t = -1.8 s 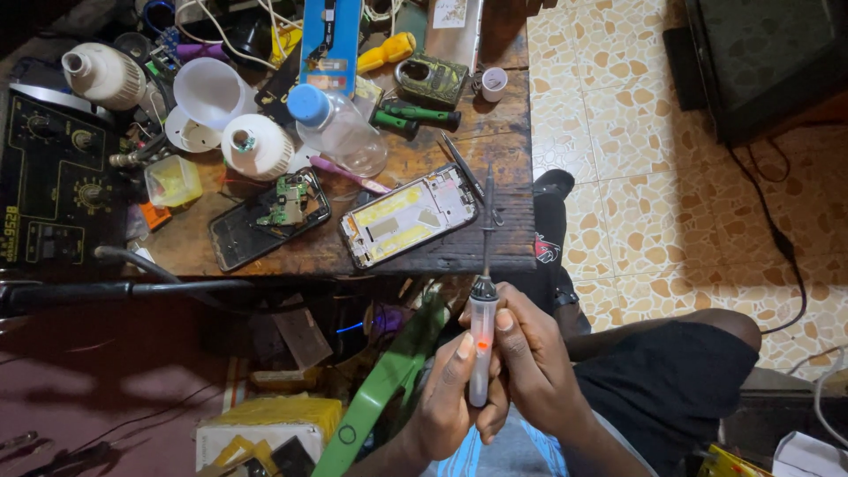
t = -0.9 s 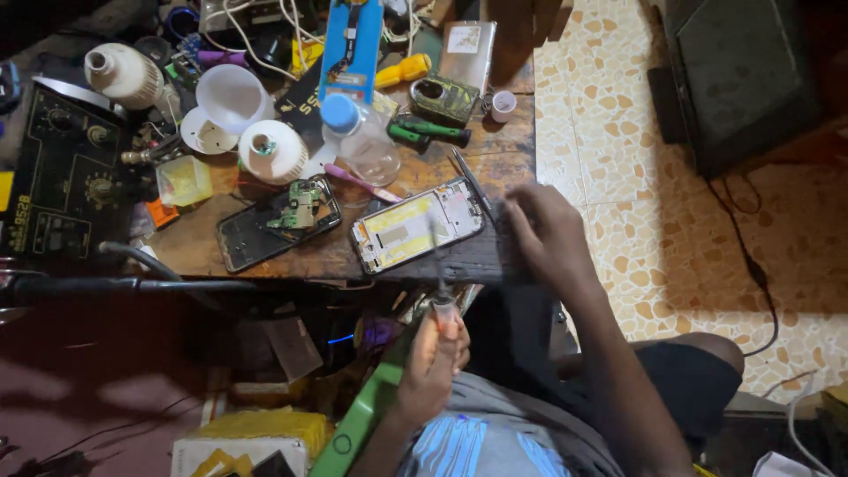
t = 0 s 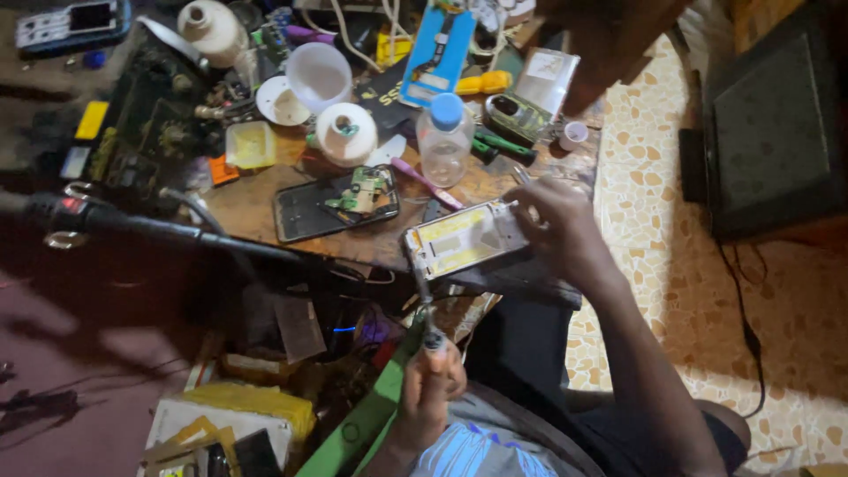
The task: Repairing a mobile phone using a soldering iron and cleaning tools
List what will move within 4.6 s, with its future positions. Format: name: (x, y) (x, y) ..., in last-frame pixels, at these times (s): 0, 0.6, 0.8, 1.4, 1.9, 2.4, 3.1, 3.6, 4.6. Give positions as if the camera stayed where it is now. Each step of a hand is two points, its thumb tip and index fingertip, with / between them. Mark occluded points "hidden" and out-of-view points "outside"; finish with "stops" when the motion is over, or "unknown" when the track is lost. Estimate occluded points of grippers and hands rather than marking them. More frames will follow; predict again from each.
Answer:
soldering iron with translucent handle: (433, 339) (355, 339) (356, 333) (359, 329) (370, 336) (383, 331) (381, 330) (398, 329) (390, 334)
left hand: (441, 356)/(447, 381) (357, 358)/(387, 367) (354, 352)/(385, 361) (353, 347)/(387, 359) (374, 351)/(398, 364) (386, 347)/(406, 365) (380, 347)/(404, 366) (397, 358)/(408, 344) (377, 347)/(409, 373)
right hand: (517, 206)/(506, 207) (420, 188)/(395, 177) (416, 191)/(391, 166) (408, 197)/(406, 195) (411, 204)/(409, 193) (434, 196)/(388, 157) (418, 195)/(415, 194) (410, 196)/(402, 173) (412, 201)/(384, 163)

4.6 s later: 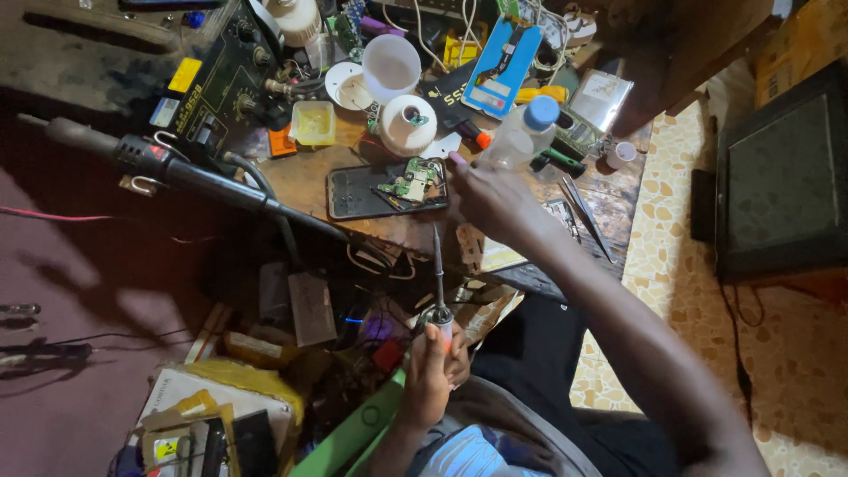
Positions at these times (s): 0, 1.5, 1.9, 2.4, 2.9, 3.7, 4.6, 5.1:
soldering iron with translucent handle: (443, 315) (532, 336) (530, 336) (533, 340) (534, 337) (525, 338) (524, 337) (532, 342)
left hand: (431, 325)/(455, 356) (537, 350)/(514, 362) (537, 351)/(521, 345) (542, 355)/(520, 361) (529, 346)/(525, 354) (530, 354)/(520, 340) (518, 354)/(515, 342) (533, 357)/(529, 365)
right hand: (471, 193)/(449, 153) (626, 285)/(613, 282) (626, 288)/(620, 290) (631, 306)/(622, 293) (627, 296)/(627, 296) (616, 304)/(616, 304) (625, 297)/(630, 302) (650, 233)/(649, 236)

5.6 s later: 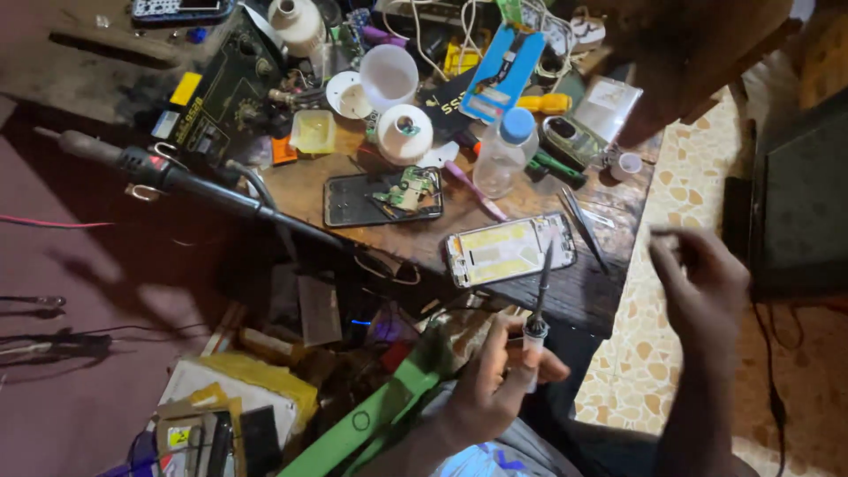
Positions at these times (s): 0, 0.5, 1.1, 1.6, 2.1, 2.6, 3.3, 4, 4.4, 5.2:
soldering iron with translucent handle: (535, 329) (591, 356) (710, 368) (676, 366) (609, 312) (606, 285) (597, 290) (600, 287) (603, 289) (607, 289)
opened phone frame with yellow adhesive: (509, 250) (509, 250) (509, 250) (509, 250) (517, 247) (526, 253) (531, 250) stops
left hand: (537, 358)/(534, 335) (607, 385)/(631, 349) (599, 360)/(606, 347) (442, 255)/(446, 253) (502, 232)/(497, 213) (515, 225)/(510, 214) (511, 213)/(514, 211) (512, 218)/(514, 209) (512, 218)/(516, 209) (523, 214)/(516, 213)
right hand: (655, 240)/(653, 228) (566, 417)/(575, 402) (731, 440)/(721, 401) (706, 406)/(707, 385) (628, 333)/(634, 323) (623, 299)/(629, 294) (614, 302)/(626, 299) (617, 301)/(628, 297) (624, 302)/(633, 301) (626, 304)/(633, 298)

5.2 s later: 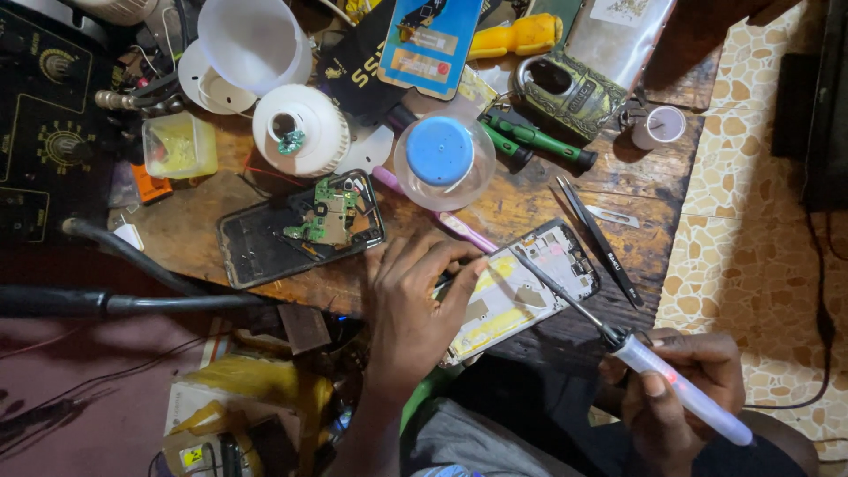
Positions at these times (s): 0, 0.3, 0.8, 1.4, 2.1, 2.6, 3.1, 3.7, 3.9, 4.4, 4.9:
soldering iron with translucent handle: (623, 344) (623, 345) (622, 345) (624, 345) (614, 347) (591, 358) (583, 356) stops
left hand: (485, 264)/(478, 258) (473, 255)/(475, 258) (473, 255)/(475, 255) (476, 255)/(475, 257) (477, 257)/(477, 256) (469, 254)/(472, 254) stops
right hand: (652, 379)/(663, 354) (652, 378)/(666, 355) (653, 382)/(667, 356) (655, 381)/(668, 356) (644, 380)/(659, 356) (612, 390)/(632, 346) (602, 389)/(661, 356) (603, 388)/(663, 355) (601, 383)/(631, 347) (604, 391)/(671, 355) (601, 387)/(636, 350)

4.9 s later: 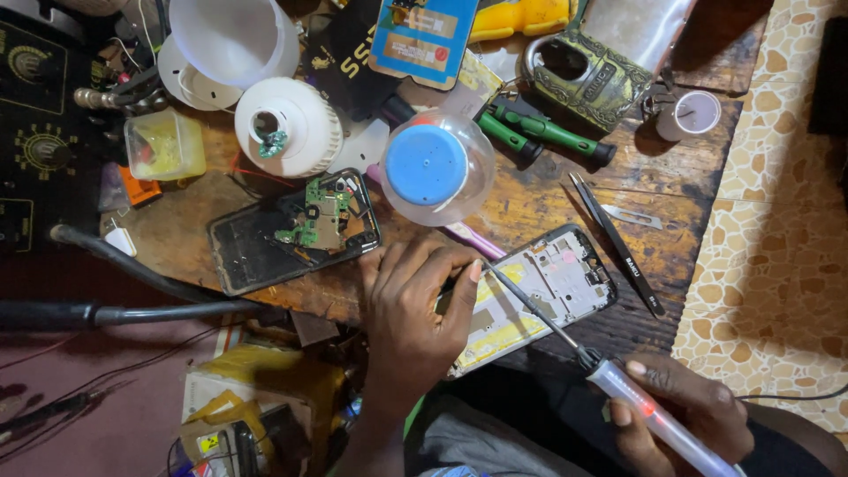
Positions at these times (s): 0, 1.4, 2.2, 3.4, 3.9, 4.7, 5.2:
soldering iron with translucent handle: (598, 368) (640, 357) (667, 358) (641, 373) (647, 379) (638, 373) (656, 369)
opened phone frame with yellow adhesive: (530, 297) (528, 306) (536, 342) (584, 356) (588, 357) (586, 356) (597, 359)
left hand: (474, 265)/(477, 267) (479, 272)/(480, 267) (515, 330)/(499, 303) (574, 411)/(559, 400) (578, 405)/(564, 404) (578, 394)/(565, 387) (579, 390)/(575, 383)
right hand: (616, 405)/(656, 368) (665, 383)/(679, 366) (639, 405)/(636, 383) (578, 403)/(633, 429) (581, 411)/(634, 428) (566, 395)/(627, 428) (591, 412)/(652, 434)

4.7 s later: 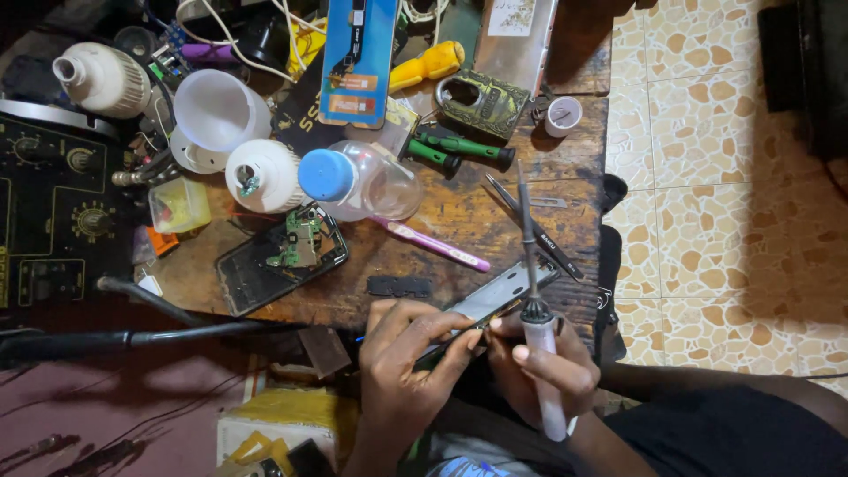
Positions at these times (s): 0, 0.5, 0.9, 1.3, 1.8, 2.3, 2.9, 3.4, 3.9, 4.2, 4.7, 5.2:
soldering iron with translucent handle: (537, 315) (539, 305) (537, 312) (546, 323) (542, 324) (570, 380) (573, 260) (553, 247) (553, 248) (551, 256) (546, 268) (551, 267)
opened phone frame with yellow adhesive: (488, 305) (491, 303) (490, 305) (488, 305) (491, 305) (469, 303) (473, 292) (456, 306) (461, 310) (458, 323) (451, 336) (459, 331)
left hand: (475, 330)/(467, 327) (479, 328)/(474, 322) (484, 333)/(476, 328) (490, 346)/(478, 342) (486, 341)/(480, 341) (448, 317)/(440, 320) (438, 293)/(434, 297) (431, 315)/(436, 306) (442, 305)/(439, 299) (440, 315)/(440, 301) (432, 330)/(442, 318) (433, 328)/(437, 317)
right hand: (491, 346)/(523, 355) (498, 349)/(534, 352) (499, 352)/(531, 352) (508, 362)/(545, 363) (504, 358)/(541, 365) (594, 385)/(549, 388) (517, 303)/(546, 282) (502, 280)/(515, 279) (507, 282)/(521, 294) (507, 289)/(525, 300) (500, 296)/(518, 308) (515, 301)/(525, 287)

